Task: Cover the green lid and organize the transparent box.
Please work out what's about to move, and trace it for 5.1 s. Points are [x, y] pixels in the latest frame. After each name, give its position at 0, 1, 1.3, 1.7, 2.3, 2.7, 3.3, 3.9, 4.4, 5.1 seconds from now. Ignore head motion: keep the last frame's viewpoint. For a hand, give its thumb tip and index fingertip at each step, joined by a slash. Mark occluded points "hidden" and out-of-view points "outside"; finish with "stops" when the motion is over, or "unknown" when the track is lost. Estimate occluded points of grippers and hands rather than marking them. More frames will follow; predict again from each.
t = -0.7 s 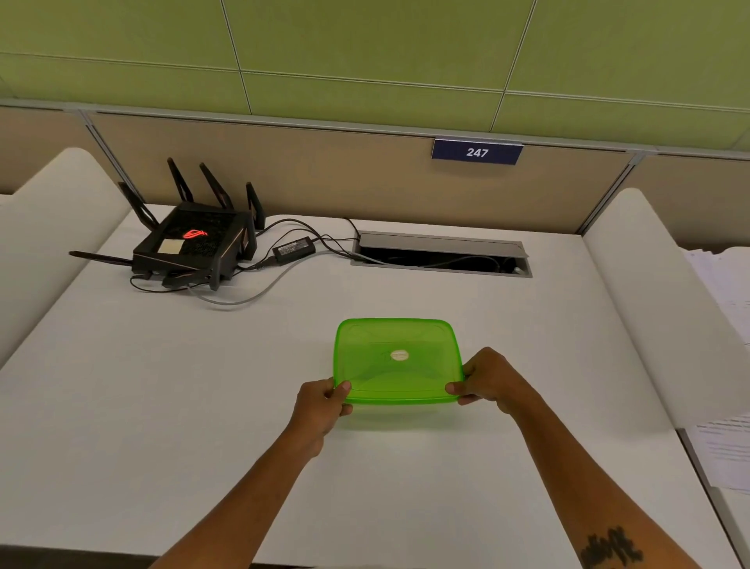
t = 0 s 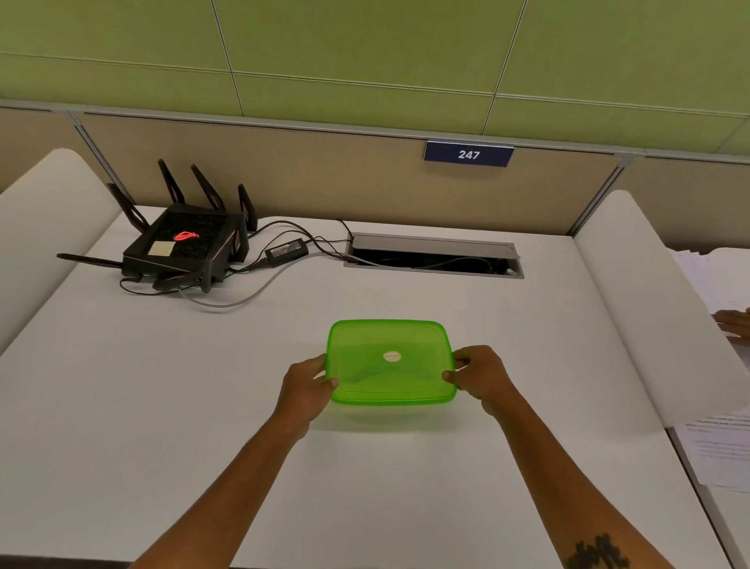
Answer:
left hand: [332, 385]/[341, 356] [335, 392]/[343, 358] [336, 375]/[344, 361] [335, 349]/[341, 347] [341, 329]/[349, 330] stops
right hand: [444, 381]/[462, 375] [449, 379]/[457, 361] [455, 374]/[458, 367] [452, 347]/[451, 343] [447, 322]/[439, 332] [447, 322]/[442, 329] [449, 323]/[442, 326] [439, 318]/[439, 327] [449, 325]/[445, 348] [453, 319]/[445, 337]

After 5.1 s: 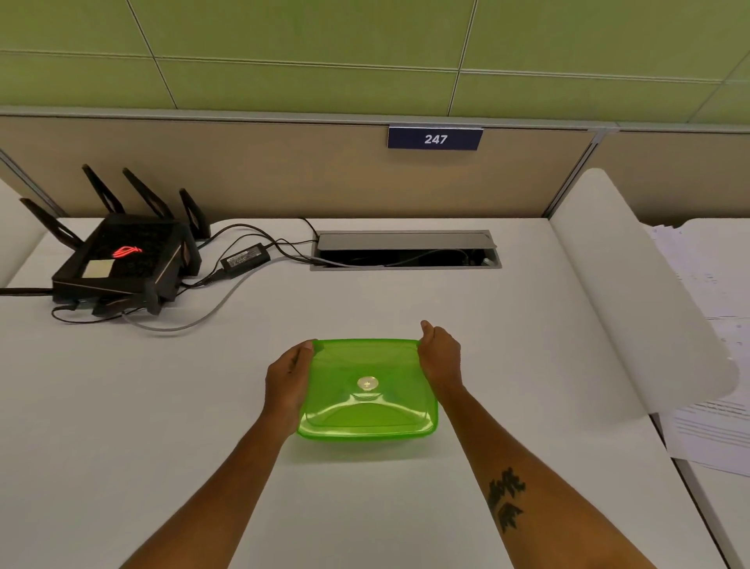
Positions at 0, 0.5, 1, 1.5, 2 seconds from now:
transparent box with green lid: [368, 392] [366, 393] [367, 394] [364, 379] [353, 315]
left hand: [308, 346]/[318, 344] [301, 375]/[295, 389] [301, 374]/[294, 390] [297, 372]/[315, 361] [294, 308]/[308, 299]
right hand: [429, 324]/[423, 343] [434, 374]/[442, 414] [436, 374]/[428, 406] [433, 369]/[425, 370] [411, 310]/[409, 304]

